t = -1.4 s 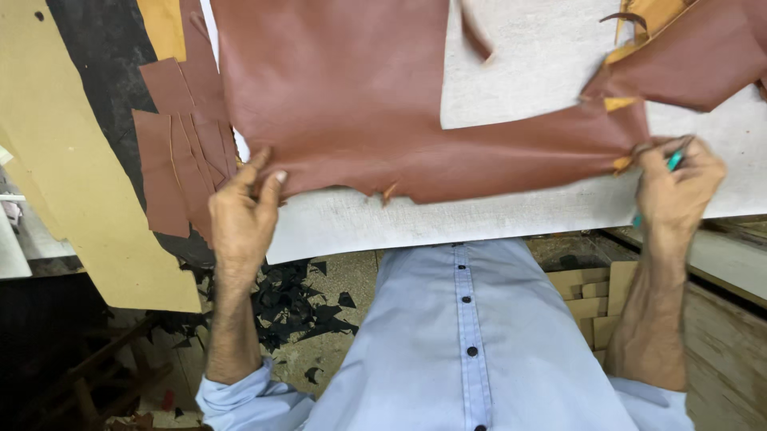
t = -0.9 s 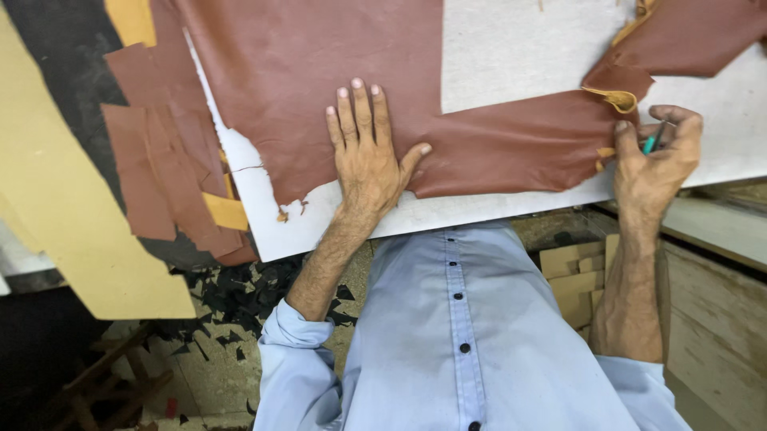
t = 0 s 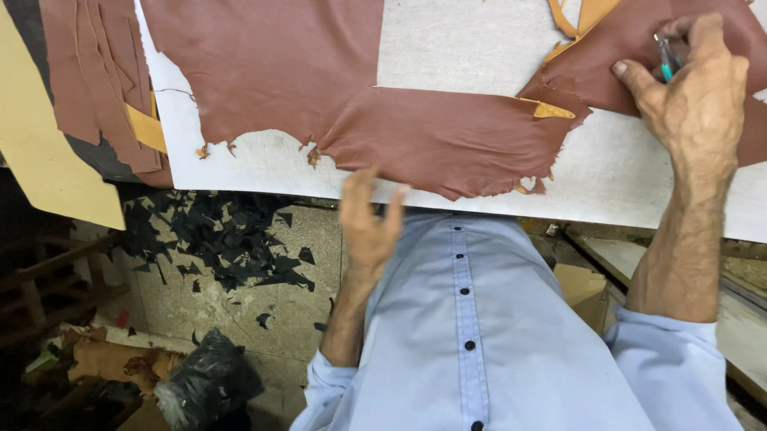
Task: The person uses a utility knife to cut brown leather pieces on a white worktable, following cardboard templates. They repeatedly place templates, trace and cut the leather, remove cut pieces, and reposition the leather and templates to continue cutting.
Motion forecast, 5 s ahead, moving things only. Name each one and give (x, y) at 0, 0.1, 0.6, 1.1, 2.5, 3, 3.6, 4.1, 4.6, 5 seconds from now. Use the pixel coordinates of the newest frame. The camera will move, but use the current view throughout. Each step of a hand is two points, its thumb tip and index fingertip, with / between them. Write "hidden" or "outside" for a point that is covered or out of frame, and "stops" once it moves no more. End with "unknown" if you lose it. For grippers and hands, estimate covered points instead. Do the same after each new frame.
teal utility knife: (665, 62) (659, 56) (687, 35) (745, 32) outside (560, 154) (712, 112) outside outside outside
large brown leather sheet: (294, 66) (294, 66) (297, 41) (293, 33) (298, 21) stops
angular brown leather offcut: (617, 57) (612, 55) (617, 27) (631, 40) (729, 67) (729, 67) (665, 82) (531, 75) outside outside
left hand: (413, 191)/(384, 160) (367, 184)/(336, 170) (349, 154)/(329, 132) (383, 162)/(329, 123) (507, 191)/(492, 109) (533, 102)/(550, 37) (540, 96)/(570, 3) (493, 63)/(489, 63) (535, 96)/(532, 29) (536, 132)/(536, 91)
right hand: (625, 70)/(663, 49) (628, 67)/(651, 61) (649, 43)/(694, 29) (727, 24)/(745, 37) outside (565, 125)/(579, 112) (702, 103)/(724, 102) outside outside outside

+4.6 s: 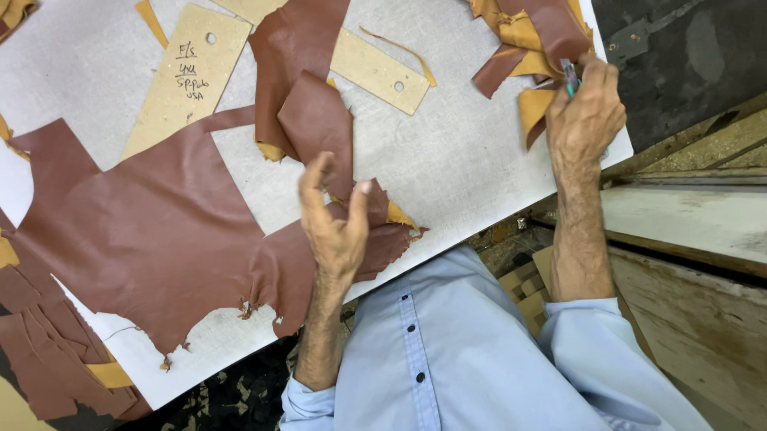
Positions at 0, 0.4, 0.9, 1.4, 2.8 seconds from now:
teal utility knife: (570, 79) (558, 79) (409, 266) (459, 270) hidden
ragged brown and tan leather scrap: (542, 46) (539, 48) (398, 156) (361, 202) hidden
left hand: (363, 184)/(325, 155) (388, 201)/(371, 175) (396, 205)/(399, 191) (329, 178)/(320, 157) (344, 261)/(287, 245)
right hand: (574, 68)/(591, 56) (564, 70)/(576, 57) (404, 267)/(394, 239) (441, 277)/(418, 264) unknown

